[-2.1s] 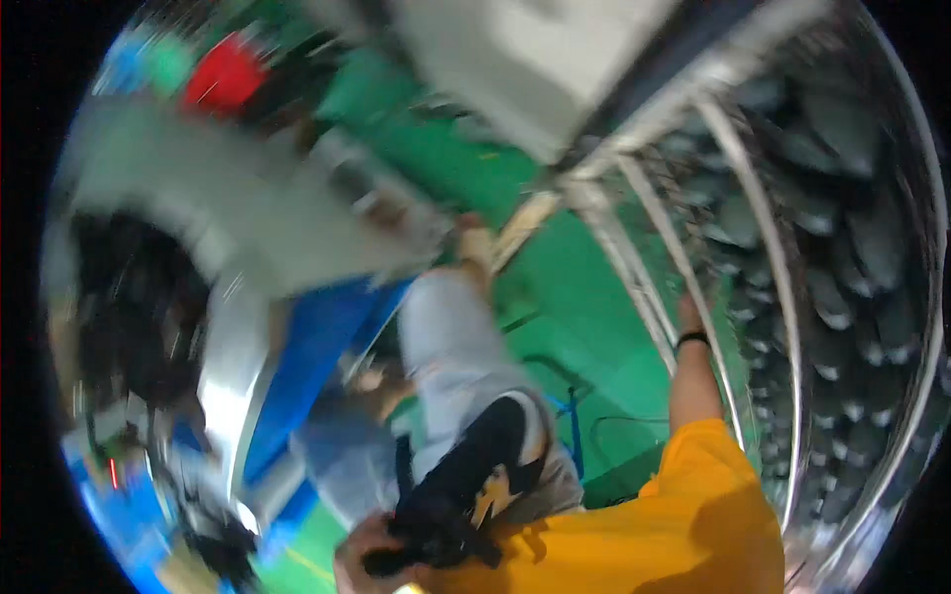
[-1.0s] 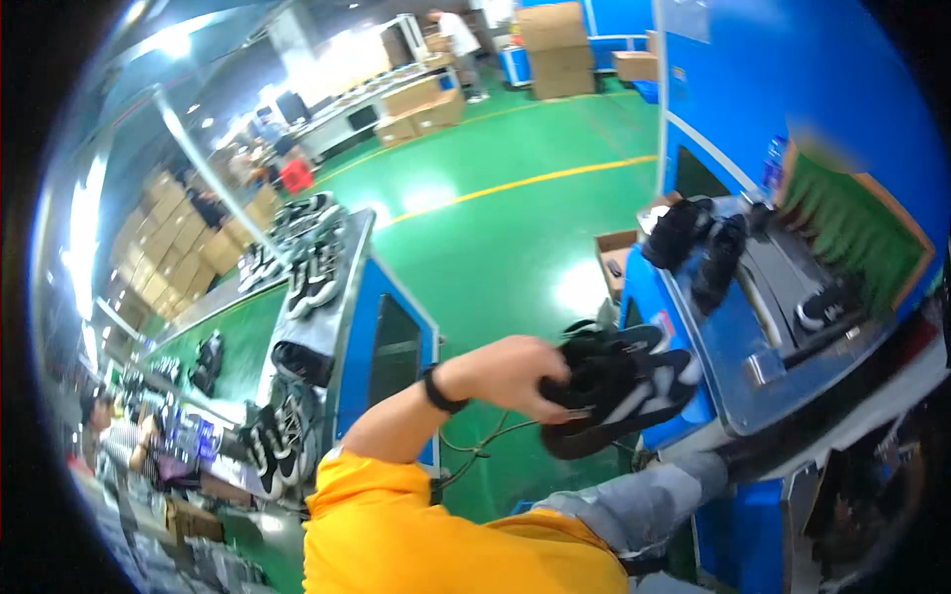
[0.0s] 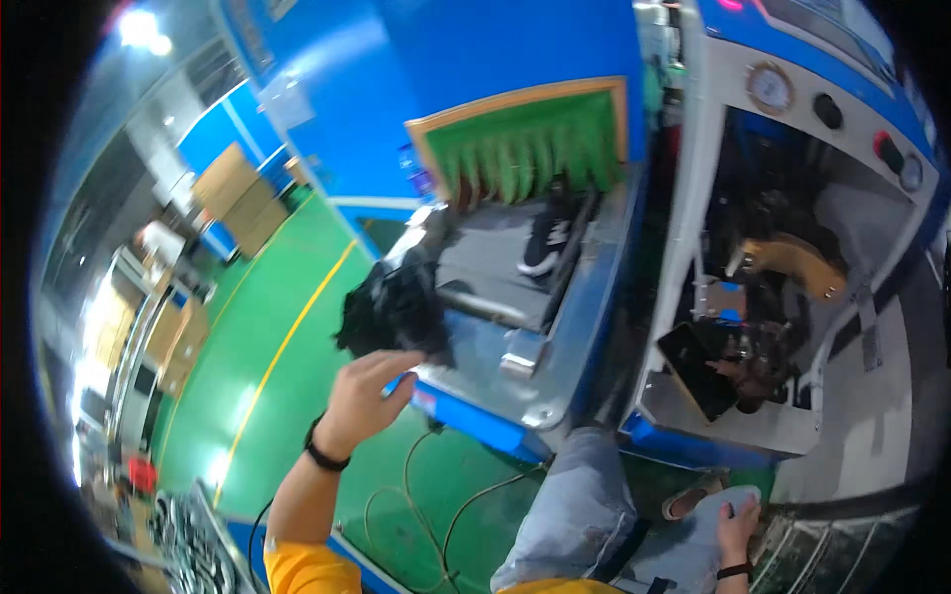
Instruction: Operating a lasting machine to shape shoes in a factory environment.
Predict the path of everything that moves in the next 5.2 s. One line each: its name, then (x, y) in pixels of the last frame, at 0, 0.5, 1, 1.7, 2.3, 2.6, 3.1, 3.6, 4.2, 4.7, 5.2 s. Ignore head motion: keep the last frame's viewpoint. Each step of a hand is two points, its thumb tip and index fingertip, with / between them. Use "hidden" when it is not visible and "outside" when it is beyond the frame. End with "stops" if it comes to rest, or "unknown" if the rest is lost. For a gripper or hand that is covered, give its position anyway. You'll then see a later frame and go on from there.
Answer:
black sneaker with white stripes: (547, 238) (546, 229) (554, 404) (704, 555) (778, 495) (830, 418) (814, 372) (822, 335) (756, 536) (669, 548) (668, 542)
green shoe last: hidden hidden hidden (702, 506) (741, 469) hidden hidden hidden (809, 373) (813, 380) outside
left hand: (410, 375)/(414, 357) (552, 240)/(525, 227) (557, 448)/(557, 407) (671, 562)/(666, 558) (717, 518)/(713, 481) (752, 500)/(753, 488) (764, 423)/(773, 414) (754, 489)/(752, 498) (703, 499)/(745, 509) (662, 546)/(660, 539) (626, 573)/(644, 555)
right hand: (726, 507)/(759, 496) (719, 517)/(749, 507) (680, 523)/(705, 479) (740, 554)/(737, 517) (794, 515)/(835, 423) (856, 401)/(876, 330) (791, 313)/(815, 259) (805, 294)/(838, 232) (727, 586)/(753, 556) (837, 392)/(817, 361) outside

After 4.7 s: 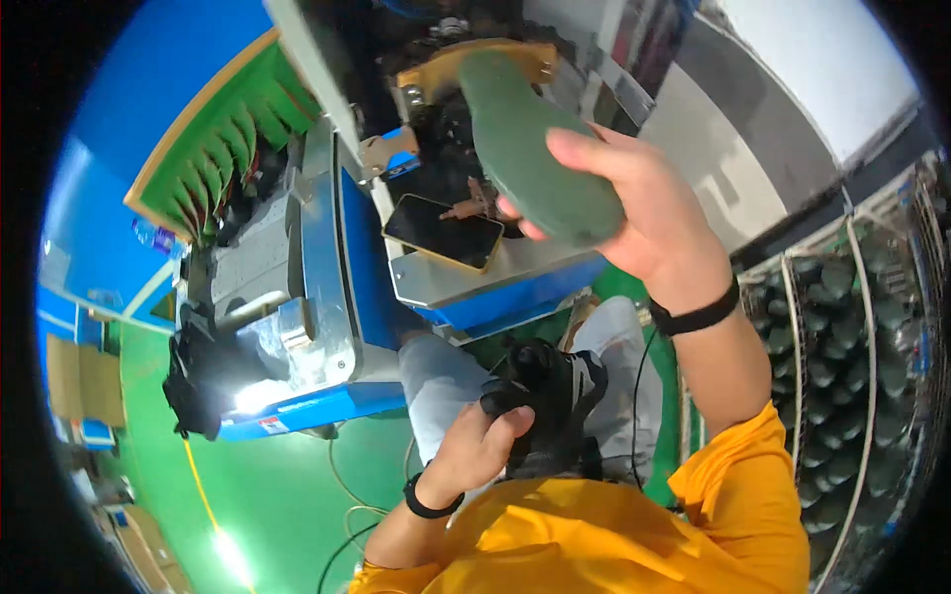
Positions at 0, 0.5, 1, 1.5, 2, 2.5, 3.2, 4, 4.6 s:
black sneaker with white stripes: (547, 404) (556, 392) (570, 387) (508, 430) (251, 363) stops
green shoe last: (535, 156) (688, 424) hidden hidden hidden hidden hidden hidden hidden
black sneaker with white stripes: hidden hidden hidden hidden (201, 240) (224, 221) (163, 235) (604, 394) (565, 125)
green shoe last: hidden hidden hidden hidden hidden hidden hidden (533, 359) (480, 111)
left hand: (522, 413)/(524, 405) (540, 448)/(542, 420) (591, 436)/(578, 403) (485, 469)/(457, 424) (258, 402)/(244, 400) (244, 233)/(210, 247) (158, 307)/(160, 267) (552, 427)/(540, 431) (485, 280)/(505, 304)
right hand: (568, 147)/(530, 136) (681, 440)/(697, 430) (723, 441)/(724, 443) (687, 400)/(696, 392) (640, 321)/(643, 303) (604, 349)/(600, 335) (511, 370)/(505, 333) (615, 354)/(583, 336) (551, 113)/(557, 31)

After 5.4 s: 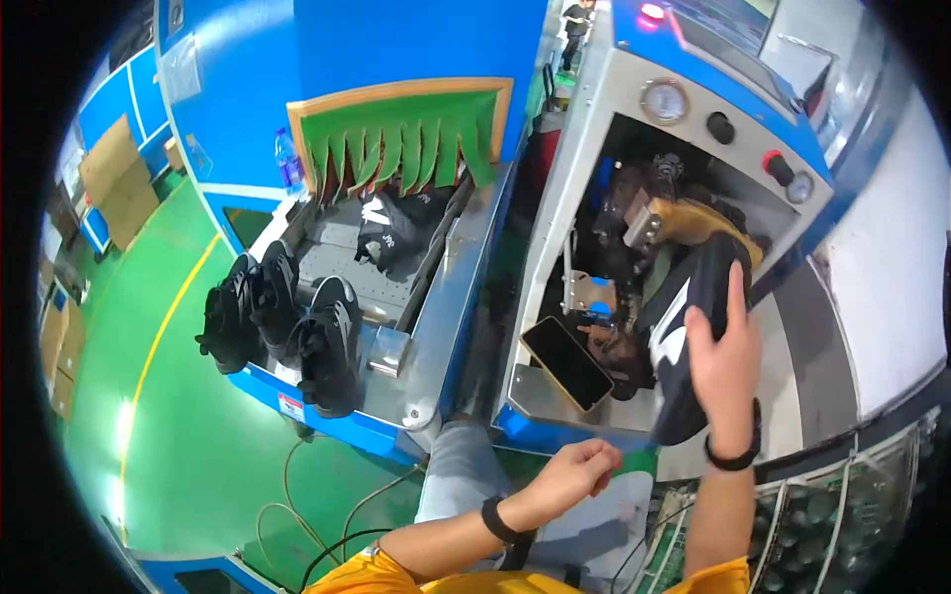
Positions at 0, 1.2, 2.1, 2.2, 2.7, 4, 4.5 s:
black sneaker with white stripes: (691, 339) (605, 523) (625, 536) (594, 548) (362, 347) hidden hidden
green shoe last: (658, 273) (644, 536) hidden hidden hidden hidden hidden
left hand: (615, 451)/(615, 466) (561, 535)/(559, 519) (558, 572)/(558, 551) (526, 573)/(520, 550) (356, 413)/(333, 399) unknown
right hand: (694, 322)/(737, 270) (635, 575)/(656, 548) outside outside (643, 521)/(647, 511) (579, 492)/(578, 480) (599, 529)/(599, 516)

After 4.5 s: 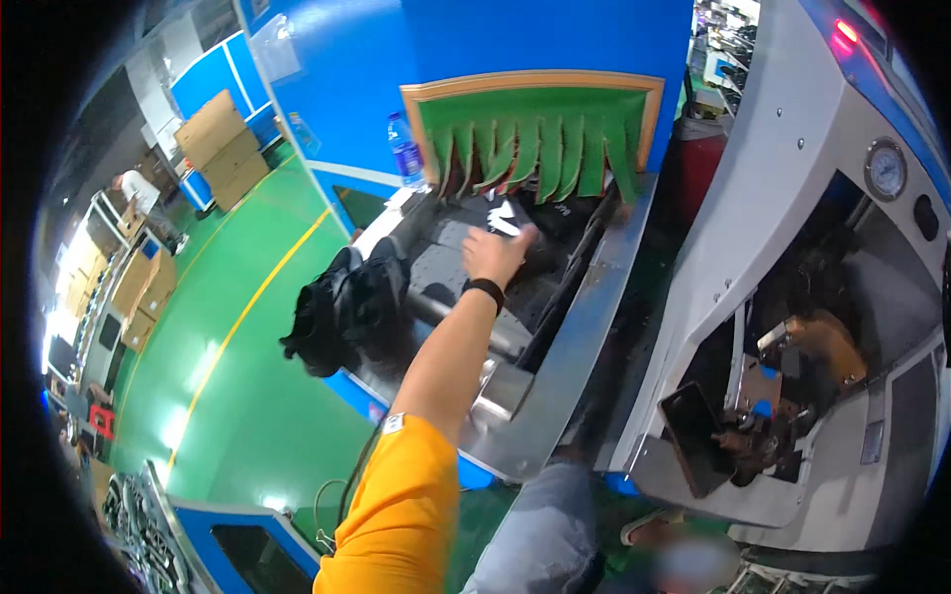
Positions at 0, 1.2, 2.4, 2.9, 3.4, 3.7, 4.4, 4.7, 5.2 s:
black sneaker with white stripes: (508, 226) outside (838, 453) (837, 421) (829, 515) outside (618, 581) (609, 567) (633, 583)
green shoe last: hidden hidden hidden hidden (831, 421) (831, 421) (746, 575) outside hidden
left hand: (530, 232)/(471, 233) outside (717, 490)/(715, 504) (730, 491)/(734, 503) (724, 573)/(726, 574) (692, 588)/outside outside/(602, 574) (586, 593)/(589, 566) outside/(629, 593)
right hand: (660, 588)/(666, 575) outside/(641, 575) (831, 436)/(859, 353) (842, 397)/(871, 323) (829, 531)/(892, 491) outside outside/(759, 587) outside outside

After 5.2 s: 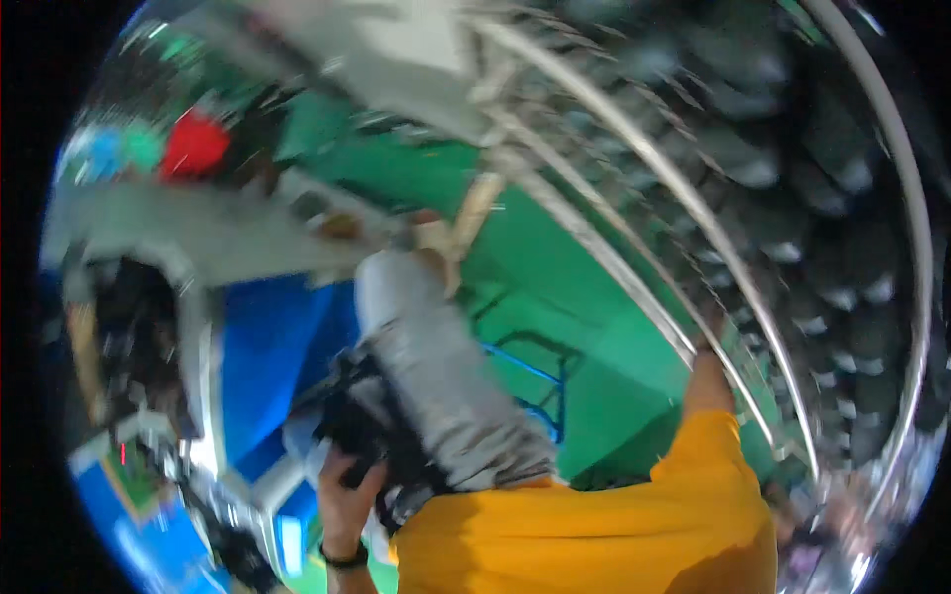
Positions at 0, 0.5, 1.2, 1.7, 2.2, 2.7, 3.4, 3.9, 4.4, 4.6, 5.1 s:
black sneaker with white stripes: (371, 438) (356, 558) outside outside hidden hidden hidden hidden hidden hidden hidden
black sneaker with white stripes: (176, 404) (176, 404) (176, 404) (176, 404) (176, 404) (191, 416) (201, 417) (183, 467) (243, 529) (273, 532) (413, 404)
green shoe last: hidden hidden hidden hidden hidden hidden hidden (169, 460) (237, 559) (255, 568) (398, 439)
left hand: (386, 469)/(374, 454) (376, 579)/(383, 570) outside outside outside (173, 429)/(188, 436) (217, 434)/(210, 432) (174, 481)/(173, 471) (242, 580)/(222, 560) (247, 582)/(226, 558) (231, 553)/(222, 549)
right hand: (670, 271)/(676, 269) (522, 216)/(514, 196) (334, 346)/(334, 332) (318, 397)/(315, 383) (378, 344)/(374, 333) (446, 312)/(446, 299) (437, 300)/(435, 285) (424, 328)/(421, 309) (309, 527)/(230, 514) (289, 562)/(198, 502) (396, 427)/(375, 379)

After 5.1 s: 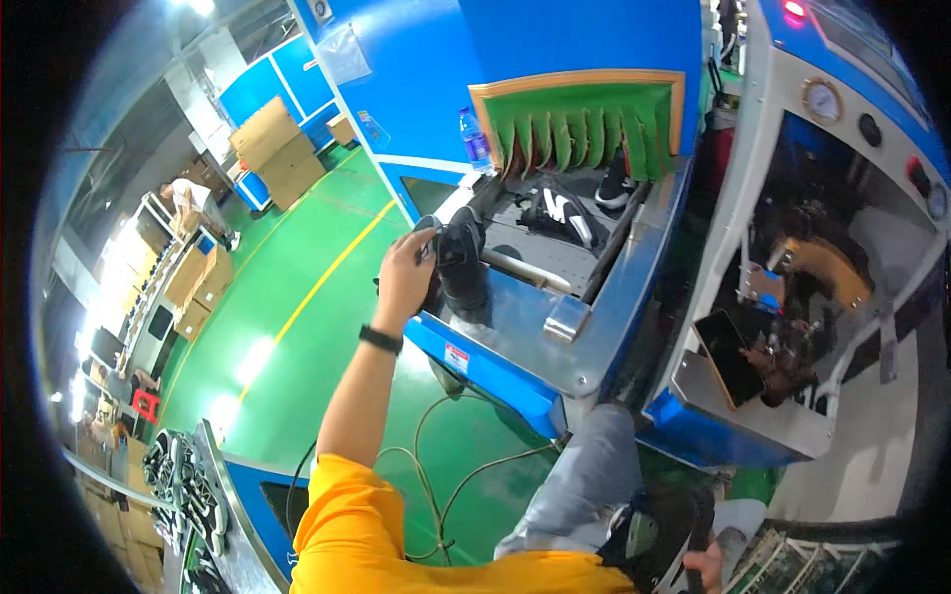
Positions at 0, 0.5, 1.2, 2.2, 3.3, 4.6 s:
black sneaker with white stripes: (661, 538) (652, 533) (645, 529) (663, 543) (850, 360) (732, 529)
green shoe last: (640, 535) (640, 533) (629, 531) (644, 528) hidden (829, 364)
black and grey laced sneaker: (462, 263) (479, 277) stops
left hand: (434, 258)/(437, 242) (457, 231)/(451, 236) (391, 275)/(396, 232) (544, 466)/(555, 415) (745, 404)/(744, 424) (730, 466)/(752, 494)
right hand: (683, 551)/(691, 513) (668, 552)/(676, 523) (663, 543)/(671, 512) (673, 561)/(682, 526) (847, 348)/(869, 284) (715, 579)/(761, 542)

